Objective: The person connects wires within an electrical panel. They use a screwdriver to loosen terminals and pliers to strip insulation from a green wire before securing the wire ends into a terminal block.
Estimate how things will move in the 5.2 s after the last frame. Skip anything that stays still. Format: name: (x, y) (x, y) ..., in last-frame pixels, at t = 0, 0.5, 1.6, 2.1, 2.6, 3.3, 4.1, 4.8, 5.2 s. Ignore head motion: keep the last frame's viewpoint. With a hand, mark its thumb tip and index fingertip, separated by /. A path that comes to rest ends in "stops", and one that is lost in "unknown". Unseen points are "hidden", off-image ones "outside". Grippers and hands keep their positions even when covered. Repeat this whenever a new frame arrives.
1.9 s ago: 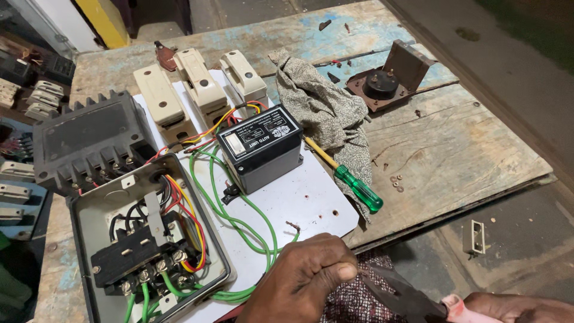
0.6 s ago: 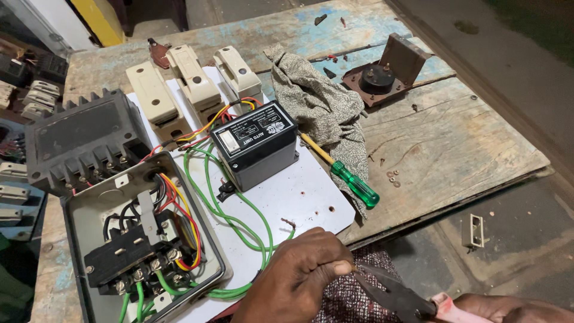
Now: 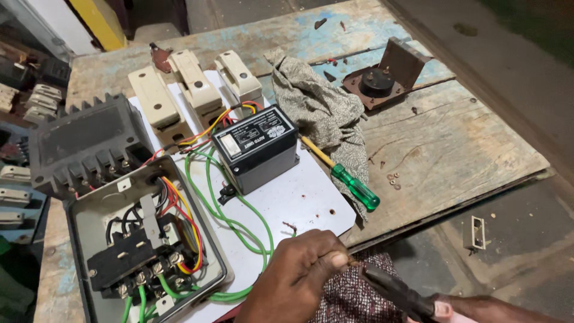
pink-handled pliers: (430, 310) (434, 306) (435, 312) (428, 310) (465, 195) (439, 159) stops
green wire with stripped end: (240, 294) (240, 294) (240, 294) (242, 293) (246, 294) (247, 293) (242, 295) (229, 294) (328, 224)
left hand: (346, 256)/(343, 266) (347, 266)/(348, 270) (345, 256)/(345, 263) (344, 251)/(341, 257) (329, 244)/(338, 253) (333, 239)/(346, 238) (330, 235)/(332, 224) (324, 227)/(326, 228) (316, 228)/(325, 220)
right hand: (431, 322)/(419, 285) (433, 321)/(421, 283) (429, 321)/(418, 285) (432, 322)/(419, 283) (466, 224)/(463, 204) (368, 263)/(359, 249) (356, 232)/(347, 230) (342, 238)/(337, 223) (337, 231)/(332, 220)

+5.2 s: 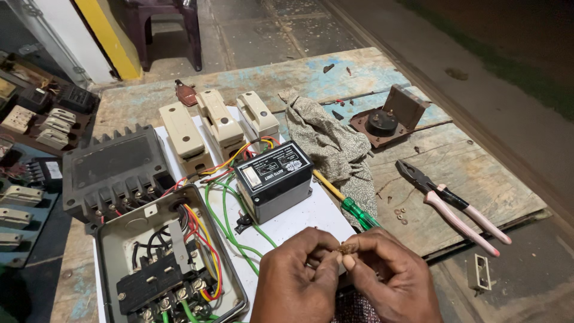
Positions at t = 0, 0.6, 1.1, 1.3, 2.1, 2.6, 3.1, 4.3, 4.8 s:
green wire with stripped end: (341, 255) (349, 257) (345, 257) (341, 255) (338, 261) (339, 257) (337, 257) (256, 322) (251, 322)
left hand: (331, 258)/(339, 251) (345, 267)/(347, 263) (338, 261)/(342, 253) (336, 258)/(337, 253) (331, 256)/(329, 251) (335, 259)/(334, 252) (335, 259)/(334, 267) (327, 236)/(329, 238) (330, 241)/(327, 243)
right hand: (349, 262)/(343, 251) (365, 261)/(358, 247) (364, 249)/(347, 251) (353, 258)/(347, 246) (349, 261)/(350, 257) (350, 259)/(347, 254) (344, 266)/(347, 262) (337, 257)/(338, 250) (343, 253)/(341, 244)

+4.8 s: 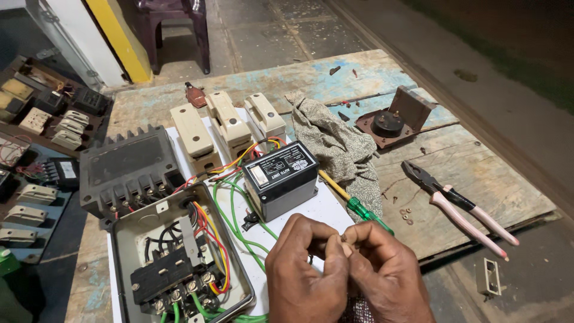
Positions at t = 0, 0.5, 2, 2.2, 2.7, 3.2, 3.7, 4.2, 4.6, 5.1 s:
green wire with stripped end: (258, 318) (255, 319) (272, 318) (274, 317) (271, 319) (257, 320) (254, 321) (254, 320) (329, 243) (319, 269)
left hand: (334, 239)/(332, 241) (333, 243)/(332, 241) (355, 257)/(358, 255) (360, 268)/(360, 251) (356, 256)/(354, 260) (344, 255)/(338, 248) (336, 256)/(326, 256) (328, 245)/(324, 254) (328, 242)/(323, 248) (329, 250)/(323, 249)
right hand: (347, 252)/(346, 244) (348, 251)/(348, 241) (379, 248)/(378, 268) (381, 247)/(380, 262) (371, 260)/(358, 247) (354, 252)/(346, 236) (348, 250)/(344, 235) (345, 250)/(348, 240) (342, 248)/(342, 239) (341, 248)/(340, 245)

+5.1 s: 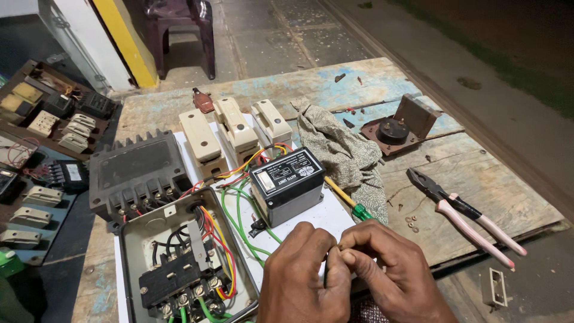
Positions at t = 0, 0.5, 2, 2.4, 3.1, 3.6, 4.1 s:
green wire with stripped end: (326, 274) (333, 245) (348, 260) (355, 267) (360, 263) (357, 263) (357, 269)
left hand: (336, 255)/(330, 254) (324, 237)/(328, 240) (346, 266)/(345, 267) (361, 267)/(344, 271) (353, 281)/(349, 270) (355, 272)/(347, 267) (349, 261)/(361, 264)
right hand: (347, 254)/(346, 250) (343, 247)/(338, 245) (363, 227)/(355, 241) (407, 237)/(382, 246) (378, 252)/(374, 260) (370, 271)/(370, 253) (365, 268)/(374, 258)

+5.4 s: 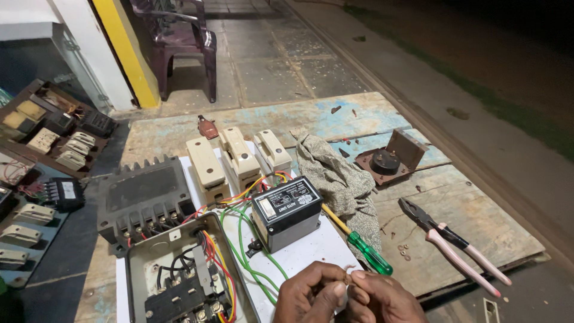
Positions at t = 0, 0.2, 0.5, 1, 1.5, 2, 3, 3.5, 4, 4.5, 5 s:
green wire with stripped end: (346, 282) (346, 278) (347, 282) (347, 280) (349, 284) (353, 282) (354, 304) (355, 305) (352, 307) (345, 309) (355, 304)
left hand: (339, 286)/(346, 283) (337, 281)/(344, 278) (339, 284)/(345, 279) (339, 285)/(346, 278) (338, 289)/(346, 282) (345, 295)/(351, 290) (359, 312)/(360, 306) (350, 312)/(354, 308) (358, 316)/(355, 312) (351, 312)/(354, 303) (353, 305)/(351, 312)
right hand: (369, 270)/(364, 294) (383, 274)/(374, 270) (355, 286)/(357, 273) (379, 274)/(361, 287) (361, 278)/(363, 298) (362, 288)/(349, 269) (377, 308)/(358, 288) (363, 296)/(382, 319) (377, 316)/(362, 292) (374, 301)/(371, 297) (378, 310)/(364, 295)

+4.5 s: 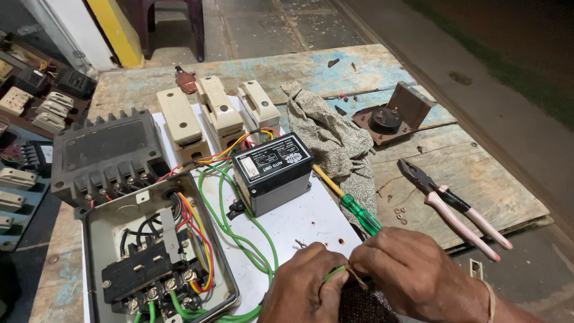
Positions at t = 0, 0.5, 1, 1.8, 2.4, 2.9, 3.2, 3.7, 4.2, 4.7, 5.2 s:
green wire with stripped end: (334, 272) (345, 267) (343, 271) (348, 267) (349, 272) (348, 271) (349, 271) (342, 277) (347, 266) (351, 268) (321, 277)
left hand: (341, 276)/(344, 266) (343, 268)/(340, 275) (349, 272)/(348, 276) (349, 278)/(344, 279) (349, 271)/(348, 279) (349, 272)/(342, 281) (345, 278)/(342, 285) (351, 279)/(348, 281) (337, 278)/(345, 268) (342, 287)/(341, 264) (297, 290)/(294, 275)
right hand: (366, 265)/(363, 260) (369, 274)/(355, 258) (359, 264)/(356, 273) (359, 280)/(354, 258) (368, 253)/(383, 284) (361, 271)/(356, 258) (363, 275)/(368, 294) (364, 268)/(360, 265) (370, 258)/(371, 279) (366, 271)/(369, 276) (370, 257)/(367, 252)

